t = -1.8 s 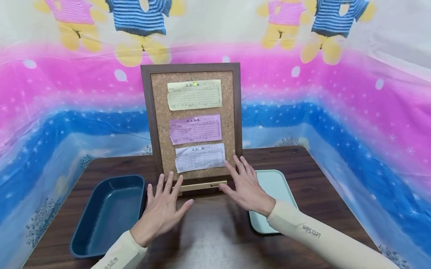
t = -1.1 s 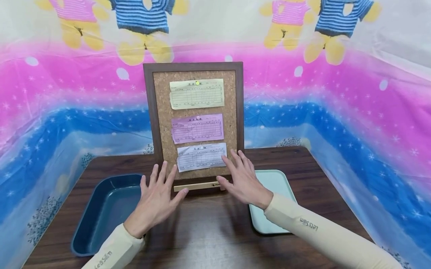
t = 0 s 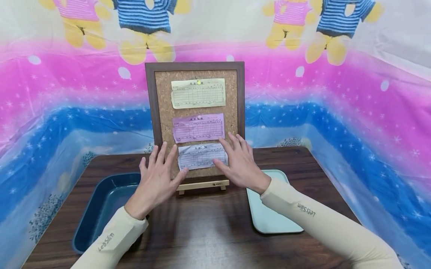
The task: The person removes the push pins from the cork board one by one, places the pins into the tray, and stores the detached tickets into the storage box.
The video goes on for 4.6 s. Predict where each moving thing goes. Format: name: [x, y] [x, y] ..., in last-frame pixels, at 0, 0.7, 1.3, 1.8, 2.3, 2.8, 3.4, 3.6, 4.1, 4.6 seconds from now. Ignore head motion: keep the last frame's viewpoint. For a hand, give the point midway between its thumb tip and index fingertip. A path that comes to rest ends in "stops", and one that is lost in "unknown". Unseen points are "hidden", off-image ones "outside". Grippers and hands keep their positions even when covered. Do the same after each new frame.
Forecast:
left hand: [180, 156] [170, 143] [164, 137] [164, 132] [165, 130] [165, 122] [167, 112] [169, 109] [173, 104] [173, 97]

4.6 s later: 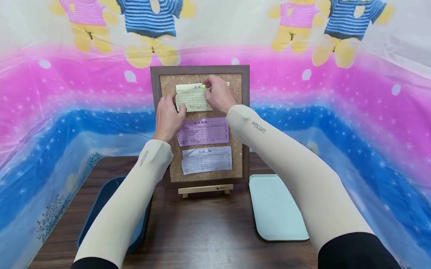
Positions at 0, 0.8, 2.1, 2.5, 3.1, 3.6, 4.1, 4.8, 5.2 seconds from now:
pale yellow paper ticket: [202, 98] [200, 98] [199, 98] [199, 98] [197, 95] [186, 95] [177, 97] [157, 98] [143, 105]
left hand: [177, 100] [177, 102] [177, 103] [177, 102] [172, 101] [162, 102] [153, 104] [131, 106] [117, 111]
right hand: [202, 90] [200, 90] [198, 90] [199, 91] [201, 91] [208, 94] [221, 94] [230, 105] [234, 111]

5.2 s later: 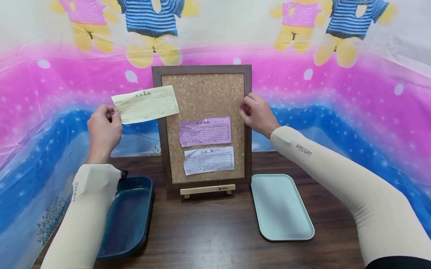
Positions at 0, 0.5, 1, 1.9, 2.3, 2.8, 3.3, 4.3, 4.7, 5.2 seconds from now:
pale yellow paper ticket: [145, 105] [123, 115] [113, 139] [111, 177] [118, 188] [124, 201] [129, 205] [126, 214] [127, 218] [127, 218]
left hand: [119, 111] [92, 122] [83, 143] [82, 175] [95, 187] [102, 200] [120, 215] [123, 231] [126, 219] [132, 207]
right hand: [236, 111] [243, 120] [248, 127] [255, 143] [257, 154] [256, 168] [257, 182] [258, 190] [258, 188] [256, 180]

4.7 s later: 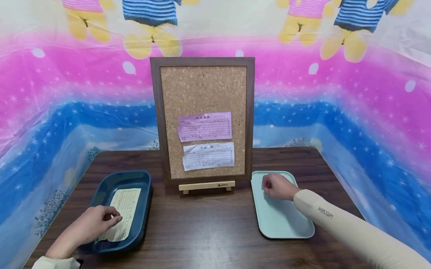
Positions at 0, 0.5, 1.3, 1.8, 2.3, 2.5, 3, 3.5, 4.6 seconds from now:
left hand: [123, 215] [130, 203] [137, 189] [146, 176] [154, 167] [157, 165] [163, 160] [167, 148] [175, 128]
right hand: [258, 185] [257, 177] [247, 173] [239, 164] [234, 162] [234, 161] [232, 155] [225, 149] [216, 131]

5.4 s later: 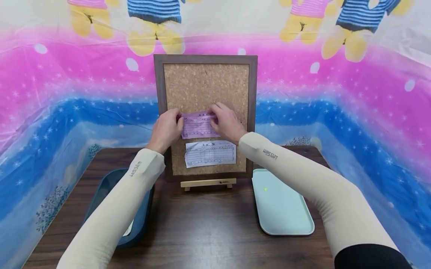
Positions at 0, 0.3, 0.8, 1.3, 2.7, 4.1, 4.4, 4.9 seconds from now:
pink paper ticket: [207, 125] [207, 125] [206, 125] [206, 125] [205, 123] [178, 135] [166, 143] [143, 164]
left hand: [181, 119] [181, 120] [181, 121] [181, 121] [177, 120] [153, 122] [143, 129] [123, 147]
right hand: [206, 118] [204, 116] [203, 116] [203, 116] [210, 122] [232, 132] [232, 136] [244, 145]

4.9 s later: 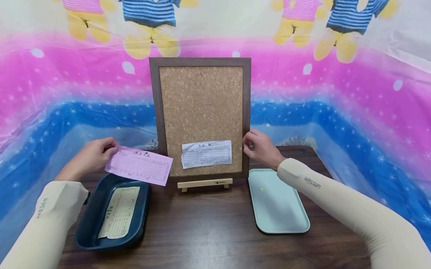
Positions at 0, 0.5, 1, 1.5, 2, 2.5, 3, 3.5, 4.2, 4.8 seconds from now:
pink paper ticket: [139, 165] [121, 178] [111, 190] [121, 197] [129, 199] [130, 203] [128, 207] stops
left hand: [120, 149] [101, 165] [90, 181] [99, 198] [112, 210] [117, 214] [125, 199] [134, 185] [145, 174] [159, 163]
right hand: [239, 145] [252, 160] [252, 171] [254, 176] [254, 183] [254, 185] [254, 183] [247, 174] [238, 170] [231, 163]

